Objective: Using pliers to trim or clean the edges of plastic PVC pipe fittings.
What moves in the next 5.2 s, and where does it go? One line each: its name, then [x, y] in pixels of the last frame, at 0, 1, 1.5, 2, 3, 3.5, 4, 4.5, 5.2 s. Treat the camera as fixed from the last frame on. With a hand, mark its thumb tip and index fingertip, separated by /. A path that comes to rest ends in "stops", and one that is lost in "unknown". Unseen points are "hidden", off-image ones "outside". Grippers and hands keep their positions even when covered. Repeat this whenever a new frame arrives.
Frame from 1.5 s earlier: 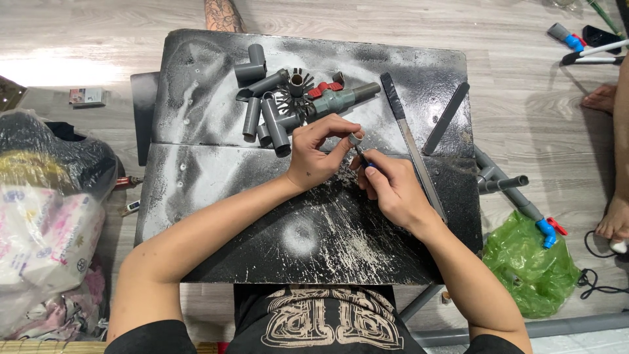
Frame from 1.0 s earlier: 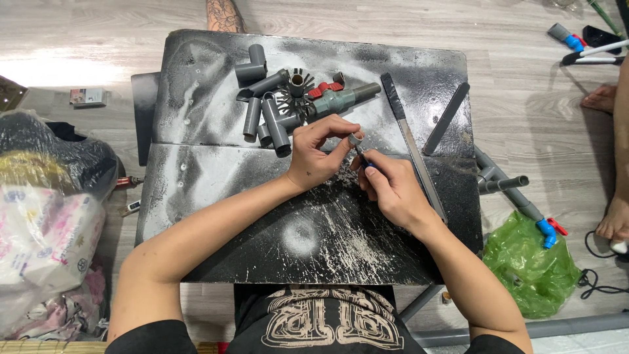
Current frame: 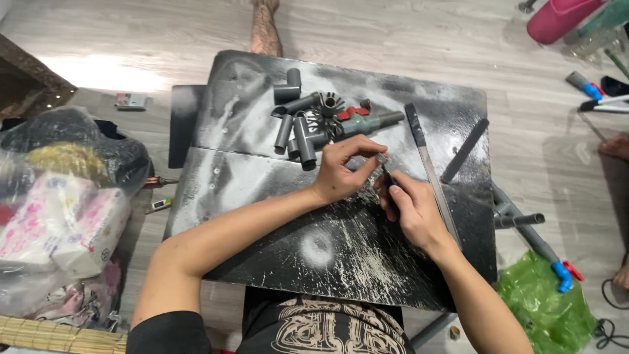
right hand: [392, 188]/[379, 188] [398, 189]/[382, 189] [399, 188]/[383, 188] [397, 187]/[385, 186] [397, 186]/[386, 180] [397, 186]/[386, 178] [398, 186]/[387, 178] [399, 185]/[388, 181] [399, 185]/[388, 186]

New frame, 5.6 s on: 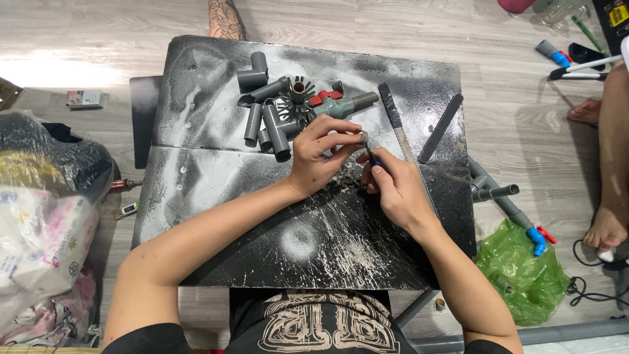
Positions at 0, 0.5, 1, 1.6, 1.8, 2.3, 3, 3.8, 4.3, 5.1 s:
right hand: [375, 167]/[361, 161] [376, 166]/[362, 162] [377, 166]/[363, 161] [378, 166]/[365, 164] [378, 165]/[363, 164] [374, 174]/[356, 169] [371, 176]/[354, 170] [372, 175]/[354, 172] [371, 174]/[362, 177] [373, 174]/[360, 175]

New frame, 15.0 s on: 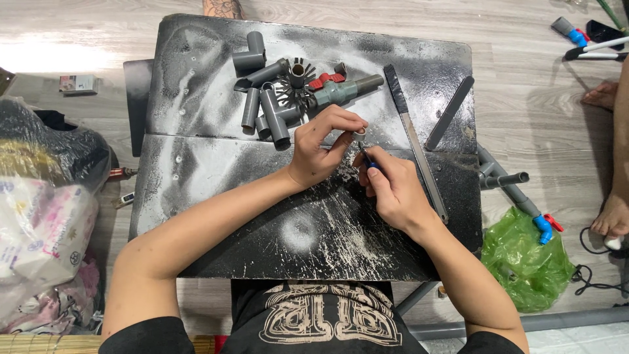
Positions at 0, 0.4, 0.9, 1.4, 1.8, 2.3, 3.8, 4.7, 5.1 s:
left hand: [355, 132]/[358, 125] [356, 132]/[357, 124] [353, 130]/[351, 124] [351, 133]/[348, 129] stops

